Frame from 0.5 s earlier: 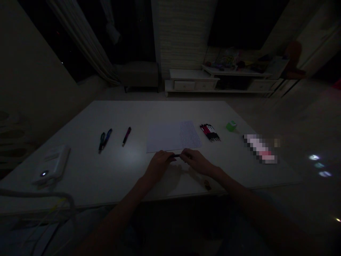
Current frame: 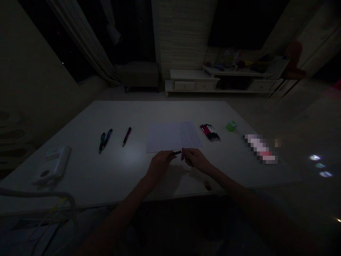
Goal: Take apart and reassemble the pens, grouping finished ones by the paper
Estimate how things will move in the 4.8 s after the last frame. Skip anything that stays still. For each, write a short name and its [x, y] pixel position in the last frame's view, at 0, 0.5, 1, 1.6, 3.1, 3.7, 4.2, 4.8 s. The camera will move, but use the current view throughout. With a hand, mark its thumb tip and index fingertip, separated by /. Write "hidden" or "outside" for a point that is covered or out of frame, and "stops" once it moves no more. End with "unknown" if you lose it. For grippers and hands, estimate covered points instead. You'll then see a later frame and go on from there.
dark green click pen: [177, 152] [184, 147] [215, 144] [211, 142] [197, 142] [197, 142] [222, 124] [219, 129]
left hand: [174, 156]/[174, 154] [174, 153]/[179, 155] [173, 162]/[176, 157] [175, 168]/[178, 163] [176, 171]/[179, 165] [176, 170]/[179, 165] [175, 169]/[179, 164] [173, 167]/[178, 160]
right hand: [183, 151]/[184, 158] [186, 154]/[182, 152] [221, 128]/[222, 138] [218, 129]/[218, 133] [188, 143]/[187, 146] [189, 142]/[187, 145] [215, 131]/[216, 121] [218, 132]/[219, 127]

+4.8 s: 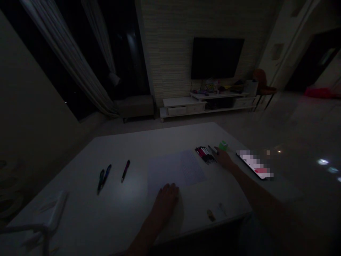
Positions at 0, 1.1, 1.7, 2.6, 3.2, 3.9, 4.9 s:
green pen barrel with clicker: [102, 176] [102, 178] [151, 165] [167, 182] stops
black pen grip section: [99, 188] [99, 188] [166, 175] [178, 177] [176, 175] [176, 179] [179, 175]
left hand: [175, 198]/[179, 190] [101, 189]/[98, 195] [165, 175]/[166, 176] [170, 184]/[173, 180] [165, 182]/[169, 179] [168, 184]/[171, 181] [170, 183]/[172, 182]

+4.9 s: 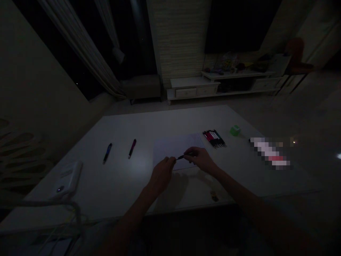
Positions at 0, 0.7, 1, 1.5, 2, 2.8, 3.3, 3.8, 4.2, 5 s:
green pen barrel with clicker: [170, 162] [164, 162] [163, 161] [167, 167] [165, 170] [173, 172] [175, 171] [175, 171] [176, 170] [168, 165]
black pen grip section: [184, 156] [189, 148] [183, 162] stops
thin pen ink refill: [177, 159] [175, 153] [175, 155] [179, 162] [180, 164] [182, 166] [184, 166] [184, 166] [184, 165] [185, 161]
left hand: [174, 163]/[176, 162] [167, 161]/[170, 161] [167, 162]/[170, 162] [171, 168]/[173, 170] [169, 171]/[171, 172] [178, 174]/[180, 173] [173, 167]/[175, 163] [126, 158]/[125, 158] [179, 172]/[178, 169] [170, 165]/[170, 164]
right hand: [185, 157]/[185, 155] [190, 149]/[190, 149] [185, 162]/[185, 159] [186, 162]/[186, 162] [189, 161]/[186, 159] [190, 165]/[189, 163] [205, 153]/[203, 151] [227, 150]/[227, 149] [190, 167]/[190, 165] [192, 162]/[190, 161]

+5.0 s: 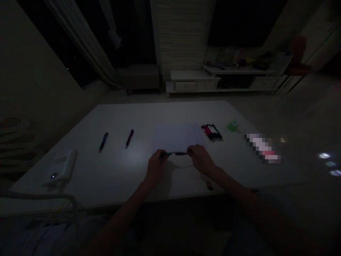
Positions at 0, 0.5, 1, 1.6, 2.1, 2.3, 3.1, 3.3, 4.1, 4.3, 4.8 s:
green pen barrel with clicker: [165, 156] [170, 161] [170, 162] [156, 157] [164, 159] [166, 160] [167, 162] [168, 163] [163, 160] [163, 160] [168, 162]
thin pen ink refill: [182, 153] [180, 158] [178, 159] [158, 146] [173, 154] [175, 156] [176, 157] [175, 157] [172, 156] [173, 156] hidden
left hand: [168, 156]/[167, 155] [172, 162]/[174, 160] [176, 163]/[176, 164] [159, 150]/[161, 152] [170, 159]/[171, 161] [170, 162]/[172, 163] [172, 163]/[173, 164] [173, 163]/[175, 164] [167, 161]/[168, 162] [168, 161]/[168, 162] [171, 164]/[174, 155]
right hand: [189, 154]/[188, 153] [185, 157]/[184, 158] [181, 160]/[180, 159] [184, 157]/[183, 156] [184, 153]/[182, 153] [183, 155]/[181, 154] [180, 158]/[178, 157] [177, 162]/[175, 156] [184, 155]/[182, 155] [183, 155]/[182, 154] [180, 159]/[178, 159]

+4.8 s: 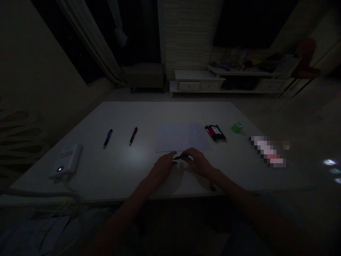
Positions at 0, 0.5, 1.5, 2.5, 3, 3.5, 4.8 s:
green pen barrel with clicker: [171, 161] [174, 161] [175, 161] [175, 160] [177, 159] [177, 160] [228, 129]
black pen grip section: [182, 157] [183, 157] [185, 157] [185, 159] [186, 158] [186, 159] [215, 141]
left hand: [174, 163]/[177, 154] [177, 163]/[180, 159] [178, 162]/[181, 159] [178, 163]/[181, 160] [179, 162]/[182, 158] [180, 162]/[184, 156] [173, 166]/[177, 160]
right hand: [183, 159]/[181, 158] [182, 155]/[183, 162] [183, 159]/[182, 159] [186, 155]/[189, 164] [185, 156]/[190, 165] [187, 154]/[193, 166] [234, 124]/[226, 138]

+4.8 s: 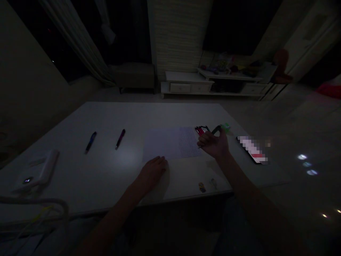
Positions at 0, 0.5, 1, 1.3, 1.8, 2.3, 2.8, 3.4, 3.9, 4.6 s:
green pen barrel with clicker: [216, 130] [214, 131] [198, 140] [190, 138] [194, 137] [193, 138] [195, 128] [219, 132] [210, 131] [210, 131]
black pen grip section: [204, 142] [202, 143] [192, 146] [184, 144] [184, 142] [183, 143] [191, 140] [205, 139] [214, 139] [214, 139]
left hand: [163, 169]/[168, 163] [163, 169]/[168, 163] [163, 169]/[168, 163] [163, 170]/[169, 164] [164, 169]/[169, 164] [163, 169]/[169, 163] [163, 167]/[168, 163] [163, 163]/[168, 158] [160, 161]/[164, 155] [115, 143]/[109, 147]
right hand: [221, 126]/[215, 139] [220, 126]/[214, 139] [197, 128]/[193, 138] [189, 125]/[183, 137] [182, 139]/[180, 140] [182, 140]/[181, 144] [189, 132]/[193, 124] [219, 136]/[219, 131] [216, 137]/[215, 133] [220, 139]/[217, 137]

